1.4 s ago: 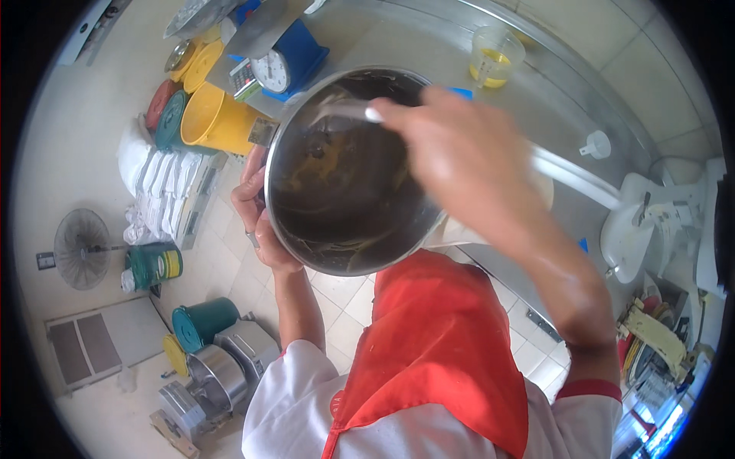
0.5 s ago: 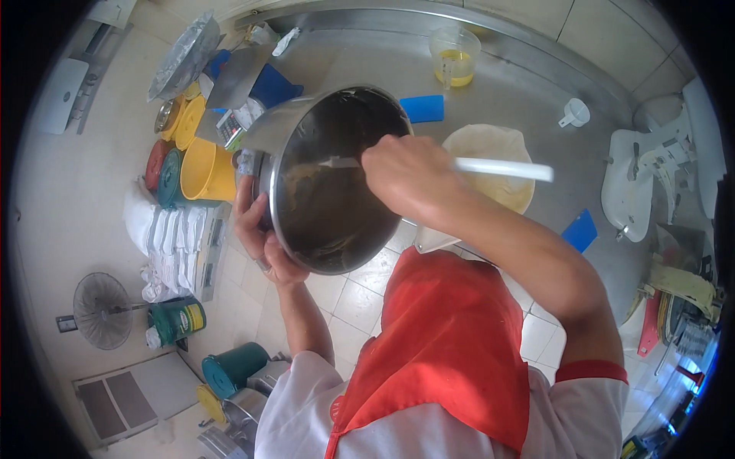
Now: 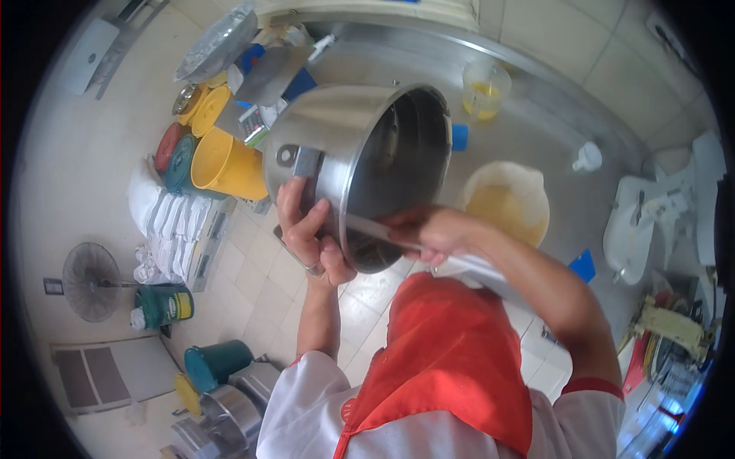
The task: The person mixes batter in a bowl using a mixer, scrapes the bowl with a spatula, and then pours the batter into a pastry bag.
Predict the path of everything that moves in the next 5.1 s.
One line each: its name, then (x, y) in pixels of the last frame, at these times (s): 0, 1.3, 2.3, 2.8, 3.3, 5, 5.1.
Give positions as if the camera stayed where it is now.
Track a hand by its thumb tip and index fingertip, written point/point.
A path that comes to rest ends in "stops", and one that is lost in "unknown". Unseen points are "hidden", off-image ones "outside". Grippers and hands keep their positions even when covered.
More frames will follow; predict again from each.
stainless steel mixing bowl: (358, 174) (354, 173) (322, 209) (341, 198) (304, 200) (466, 394) (484, 387)
white rubber spatula: (431, 252) (589, 226) (581, 277) (498, 162) (568, 244) (574, 310) (581, 331)
left hand: (326, 243)/(312, 203) (307, 202)/(304, 175) (273, 241)/(274, 223) (265, 251)/(257, 216) (241, 264)/(242, 239) (404, 400)/(403, 379) (423, 391)/(424, 370)
right hand: (391, 237)/(374, 229) (628, 285)/(609, 245) (609, 316)/(604, 288) (549, 218)/(538, 185) (587, 291)/(584, 265) (583, 347)/(584, 326) (584, 356)/(586, 331)

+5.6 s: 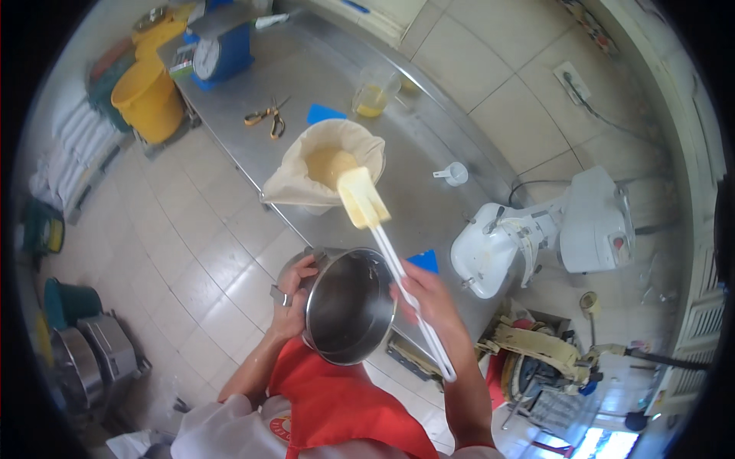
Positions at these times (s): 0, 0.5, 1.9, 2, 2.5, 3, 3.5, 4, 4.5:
stainless steel mixing bowl: (342, 304) (366, 292) (429, 305) (429, 306) (437, 310) (489, 323) (489, 323) (489, 323) (484, 315)
white rubber spatula: (390, 258) (436, 253) (507, 349) (506, 339) (522, 325) (524, 346) (507, 380) (524, 345) (513, 344)
metal mixer paddle: (624, 218) (624, 218) (624, 218) (624, 218) (624, 218) (624, 218) (648, 159) (431, 308) (508, 252)
left hand: (303, 291)/(313, 272) (331, 269)/(343, 255) (407, 262)/(412, 268) (399, 264)/(407, 272) (398, 286)/(406, 289) (579, 243)/(596, 218) (619, 171)/(621, 151) (431, 317)/(425, 312) (414, 314)/(421, 295)
right hand: (405, 282)/(395, 259) (437, 312)/(452, 283) (482, 363)/(491, 358) (490, 357)/(499, 351) (498, 343)/(507, 334) (500, 357)/(509, 349) (482, 391)/(491, 386) (505, 365)/(514, 357) (497, 353)/(497, 347)

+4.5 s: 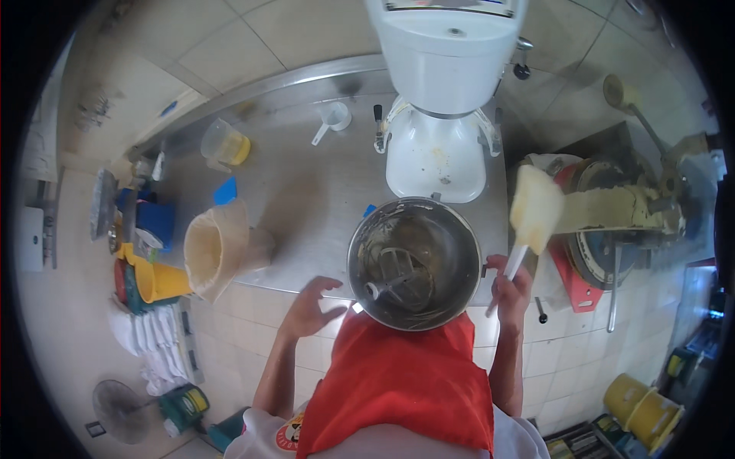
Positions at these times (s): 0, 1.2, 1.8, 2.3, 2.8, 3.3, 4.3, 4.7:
stainless steel mixing bowl: (415, 263) (410, 144) (432, 145) stops
white rubber spatula: (519, 247) (578, 133) (567, 198) (512, 278) (489, 239) (493, 238) (438, 258) (438, 258)
left hand: (347, 309)/(343, 285) (405, 200)/(400, 223) (417, 205)/(412, 212) (346, 260)/(337, 257) (374, 327)/(365, 322) (369, 330)/(360, 327) (207, 294)/(226, 287) (197, 283)/(200, 288)
right hand: (500, 275)/(496, 268) (581, 140)/(565, 135) (582, 166)/(570, 160) (502, 302)/(503, 304) (479, 258)/(482, 255) (484, 259)/(487, 264) (316, 231)/(316, 231) (242, 212)/(244, 210)

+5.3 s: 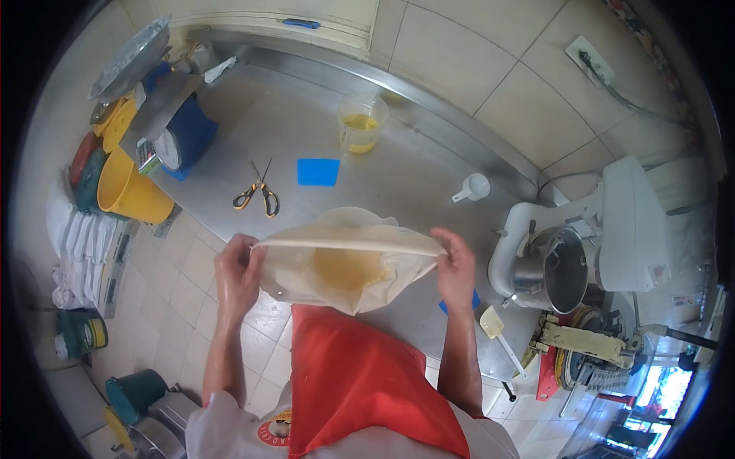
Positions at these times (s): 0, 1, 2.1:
cloth pastry bag: (348, 264) (348, 257) (354, 249)
left hand: (267, 250)/(263, 252) (340, 276)/(348, 206) (360, 249)/(368, 226)
right hand: (433, 246)/(432, 237) (362, 265)/(370, 222) (349, 269)/(350, 248)

